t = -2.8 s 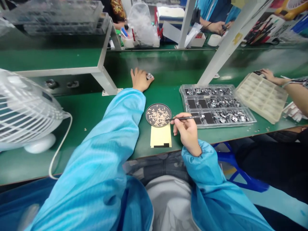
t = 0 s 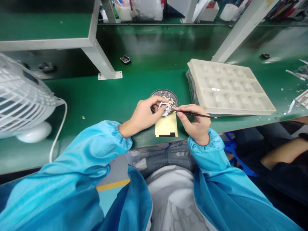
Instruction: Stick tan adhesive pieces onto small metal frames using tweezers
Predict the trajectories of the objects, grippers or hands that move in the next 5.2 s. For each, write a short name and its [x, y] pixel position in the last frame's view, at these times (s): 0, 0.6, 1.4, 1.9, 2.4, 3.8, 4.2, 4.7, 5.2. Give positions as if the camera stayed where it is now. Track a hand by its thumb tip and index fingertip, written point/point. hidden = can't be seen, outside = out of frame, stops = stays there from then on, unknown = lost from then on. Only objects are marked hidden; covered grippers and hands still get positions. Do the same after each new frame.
black tweezers: [191, 114] [190, 114] [201, 116] hidden hidden hidden hidden [235, 84] [224, 70]
small white metal frame: [165, 108] [164, 108] [157, 101] [156, 100] [152, 98] [149, 97] [149, 96] [154, 96] [156, 100]
cream plastic tray: [229, 89] [229, 89] [229, 89] outside hidden hidden hidden hidden hidden
left hand: [165, 108]/[167, 103] [164, 105]/[167, 101] [157, 95]/[158, 94] [156, 94]/[156, 92] [152, 91]/[153, 90] [149, 89]/[151, 90] [149, 89]/[151, 89] [157, 95]/[154, 89] [163, 101]/[159, 93]
right hand: [178, 115]/[181, 109] [178, 115]/[180, 113] [193, 117]/[199, 105] unknown

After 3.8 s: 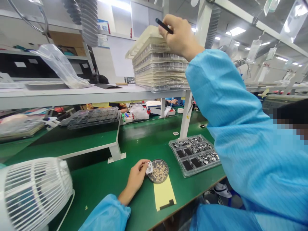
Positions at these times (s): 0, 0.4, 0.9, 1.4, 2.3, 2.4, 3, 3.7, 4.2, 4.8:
black tweezers: [165, 26] [163, 32] [191, 149] [189, 138] [171, 167] [171, 169] [172, 171] [174, 170] [173, 170] [171, 173]
small white metal frame: [149, 168] [149, 167] [154, 166] [156, 169] [157, 171] [158, 172] [162, 171] [163, 172] stops
small dark electronic module: hidden hidden hidden hidden [165, 168] [165, 172] [163, 175] stops
left hand: [149, 162]/[150, 162] [149, 162]/[149, 162] [155, 165]/[151, 161] [159, 168]/[155, 163] [159, 166]/[156, 169] [158, 166]/[157, 168] [161, 174]/[163, 168] [164, 179]/[165, 168] [166, 178]/[165, 169] [165, 177]/[166, 172]
right hand: [158, 31]/[162, 33] [159, 35]/[163, 42] [188, 146]/[189, 147] [189, 142]/[188, 140] [165, 170]/[166, 169] [164, 175]/[165, 176] [165, 176]/[167, 180] [166, 174]/[169, 180] [165, 176]/[168, 172] [163, 178]/[167, 176]

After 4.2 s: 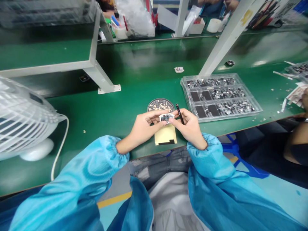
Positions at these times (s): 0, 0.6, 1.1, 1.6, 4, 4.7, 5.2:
black tweezers: [180, 115] [176, 118] [180, 117] [173, 122] [172, 111] stops
small white metal frame: [167, 118] [165, 120] [161, 120] [159, 120] [144, 64] stops
left hand: [168, 123]/[168, 112] [167, 121]/[169, 116] [163, 120]/[167, 115] [162, 121]/[166, 116] unknown
right hand: [167, 120]/[172, 115] [164, 122]/[169, 119] [171, 117]/[170, 116] [168, 121]/[165, 120] [167, 112]/[169, 110] stops

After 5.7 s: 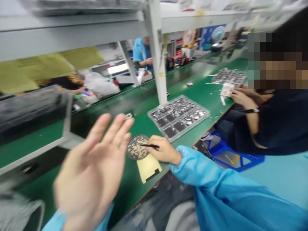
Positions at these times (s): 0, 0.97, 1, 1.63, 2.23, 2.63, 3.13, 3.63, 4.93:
black tweezers: [150, 146] [151, 147] [151, 147] [152, 147] [162, 147] [157, 150] [160, 154] [159, 155] [156, 156]
small white metal frame: [128, 116] [128, 116] [128, 116] [128, 116] [121, 121] [123, 126] [143, 158] [150, 172] [151, 172]
left hand: [101, 130]/[122, 117] [133, 131]/[122, 122] [129, 128]/[119, 119] [96, 125]/[104, 129] [124, 124]/[117, 120] [123, 129]/[119, 125] [139, 155]/[140, 153] [145, 174]/[151, 167] [144, 172]/[150, 167]
right hand: [144, 149]/[143, 147] [144, 150]/[144, 150] [145, 150]/[145, 151] [146, 149]/[146, 151] [157, 150]/[155, 154] [150, 158]/[151, 155] [154, 165]/[154, 163] [153, 165]/[154, 163] [150, 168]/[146, 166]

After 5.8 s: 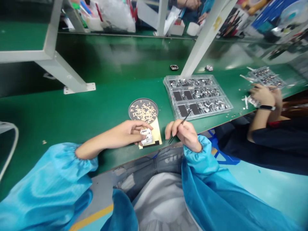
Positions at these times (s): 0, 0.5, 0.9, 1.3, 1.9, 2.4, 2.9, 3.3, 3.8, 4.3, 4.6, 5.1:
black tweezers: [180, 126] [178, 78] [176, 76] [150, 107] [155, 106] [146, 104] [148, 98] [148, 101] [151, 92] [150, 99] stops
small white metal frame: [146, 136] [141, 124] [137, 119] [139, 130] [128, 119] [125, 111] [132, 121] [133, 120] [133, 111] [132, 105] [134, 105] [135, 107]
small dark electronic module: hidden hidden hidden [141, 114] [140, 108] [139, 104] [137, 106] [138, 110] [146, 105] [136, 111] stops
left hand: [149, 139]/[153, 131] [148, 127]/[145, 119] [145, 117]/[141, 115] [148, 118]/[144, 127] [130, 105]/[137, 113] [122, 100]/[130, 106] [138, 109]/[136, 117] [133, 111]/[139, 115] [135, 108]/[136, 106] [136, 114]/[134, 97] [140, 117]/[136, 96] [138, 114]/[137, 98]
right hand: [178, 130]/[174, 137] [174, 84]/[176, 81] [175, 84]/[175, 79] [140, 115]/[138, 110] [147, 110]/[150, 111] [144, 105]/[146, 106] [138, 104]/[141, 109] [137, 109]/[139, 106] [144, 99]/[146, 102] [137, 109]/[145, 111] stops

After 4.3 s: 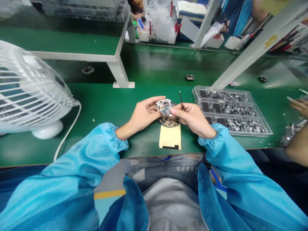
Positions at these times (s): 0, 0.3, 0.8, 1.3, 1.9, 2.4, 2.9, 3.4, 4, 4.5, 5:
left hand: [165, 114]/[166, 99] [168, 118]/[168, 99] [167, 114]/[169, 100] [168, 114]/[169, 101] [169, 115]/[168, 101] [170, 116]/[168, 101] [170, 116]/[169, 102] [168, 113]/[170, 104] [170, 113]/[169, 112] [171, 113]/[167, 114] [167, 115]/[166, 116]
right hand: [170, 110]/[173, 113] [168, 110]/[174, 113] [168, 109]/[175, 113] [168, 109]/[174, 113] [169, 110]/[173, 109] [169, 109]/[172, 105] [170, 109]/[172, 106] [167, 113]/[169, 108] [165, 113]/[170, 111] [165, 111]/[169, 110] [173, 108]/[172, 109]

